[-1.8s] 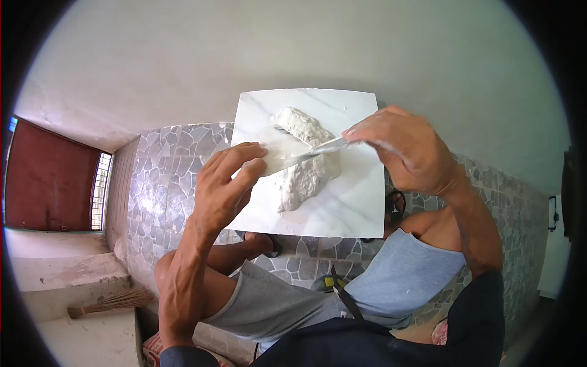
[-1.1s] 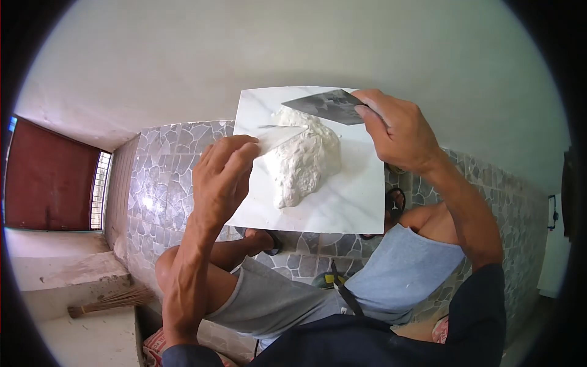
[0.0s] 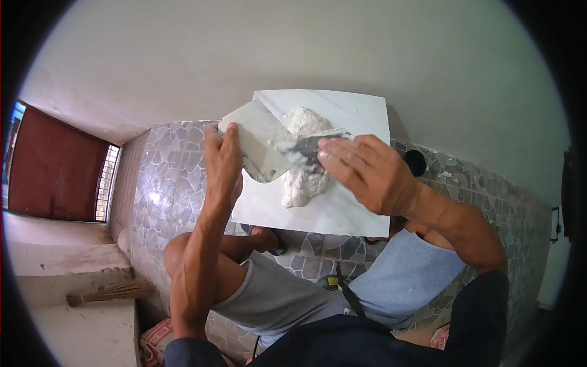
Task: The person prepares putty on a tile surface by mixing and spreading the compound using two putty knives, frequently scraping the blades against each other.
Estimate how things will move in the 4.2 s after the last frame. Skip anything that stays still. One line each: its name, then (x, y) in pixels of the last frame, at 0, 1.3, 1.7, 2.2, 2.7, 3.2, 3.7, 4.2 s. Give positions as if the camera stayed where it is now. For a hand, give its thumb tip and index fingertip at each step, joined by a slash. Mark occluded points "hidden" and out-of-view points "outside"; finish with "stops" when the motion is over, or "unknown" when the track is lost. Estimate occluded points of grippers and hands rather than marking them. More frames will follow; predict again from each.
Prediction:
light gray putty scraper: (260, 140) (292, 167) (292, 153) (268, 133) (272, 148) (280, 140) (266, 125) (250, 130)
dark metal putty knife with black grip: (314, 151) (347, 121) (343, 142) (351, 117) (303, 147) (312, 138) (345, 126) (324, 227)
left hand: (231, 122)/(234, 123) (278, 140)/(282, 144) (279, 131)/(288, 135) (255, 103)/(250, 97) (260, 118)/(262, 116) (285, 122)/(290, 99) (268, 108)/(268, 87) (244, 106)/(239, 88)
right hand: (340, 170)/(330, 157) (356, 100)/(347, 106) (343, 123)/(339, 132) (369, 117)/(367, 107) (327, 168)/(316, 154) (333, 140)/(328, 135) (363, 126)/(361, 118) (337, 229)/(333, 222)

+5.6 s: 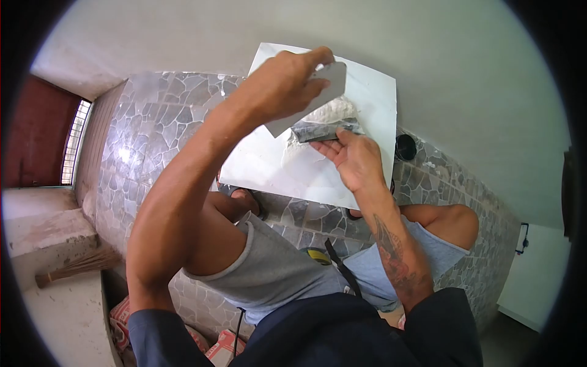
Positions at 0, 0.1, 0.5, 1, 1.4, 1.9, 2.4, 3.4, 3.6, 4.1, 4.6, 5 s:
light gray putty scraper: (316, 96) (329, 99) (337, 70) (303, 68) (296, 72) (294, 73) (300, 74) (301, 79) (302, 79) (301, 81) (292, 89) (312, 96)
dark metal putty knife with black grip: (325, 130) (329, 124) (357, 143) (346, 149) (330, 166) (319, 156) (325, 146) (316, 154) (323, 152) (320, 167) (313, 171) (362, 141)
lump of white putty: (327, 114) (319, 117) (324, 115) (322, 115) (321, 117) (320, 116) (321, 114) (319, 122) (320, 120) (317, 128) (317, 130) (331, 136)
left hand: (327, 84)/(326, 64) (336, 91)/(338, 72) (329, 75)/(334, 56) (311, 49)/(304, 32) (307, 51)/(300, 32) (306, 53)/(299, 33) (311, 54)/(303, 35) (314, 54)/(305, 37) (317, 54)/(306, 35) (313, 54)/(305, 34) (301, 52)/(290, 39) (313, 63)/(302, 55)
right hand: (339, 127)/(328, 123) (343, 120)/(332, 118) (378, 137)/(367, 133) (351, 160)/(353, 152) (320, 191)/(322, 176) (324, 180)/(326, 170) (311, 174)/(312, 163) (325, 173)/(326, 165) (312, 178)/(312, 166) (314, 199)/(312, 186) (323, 189)/(323, 180) (371, 136)/(377, 142)

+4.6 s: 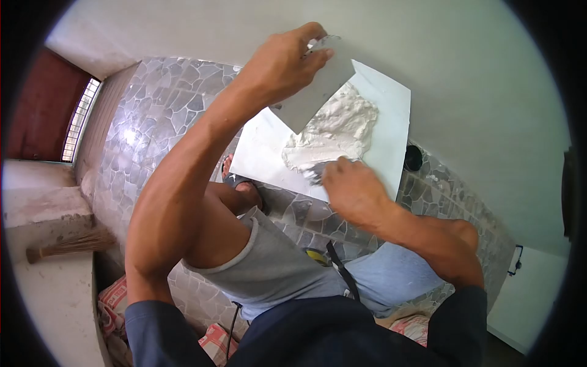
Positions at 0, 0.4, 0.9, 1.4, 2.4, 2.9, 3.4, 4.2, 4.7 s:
light gray putty scraper: (316, 88) (334, 97) (399, 101) (384, 111) (383, 129) (348, 79) (336, 102) (332, 98) (337, 82)
dark metal putty knife with black grip: (325, 171) (375, 147) (395, 122) (422, 137) (407, 130) (394, 116) (405, 133) (422, 131) (377, 121)
lump of white putty: (336, 131) (352, 138) (348, 103) (386, 140) stops
left hand: (330, 53)/(319, 39) (340, 65)/(329, 56) (393, 115)/(383, 106) (372, 113)/(369, 101) (344, 127)/(373, 126) (340, 68)/(327, 62) (334, 68)/(332, 75) (333, 63)/(329, 75) (341, 42)/(335, 48)
right hand: (333, 190)/(333, 181) (385, 143)/(390, 150) (387, 126)/(382, 133) (437, 145)/(436, 146) (428, 154)/(423, 140) (414, 129)/(409, 123) (429, 122)/(417, 119) (437, 140)/(437, 128) (402, 142)/(391, 128)

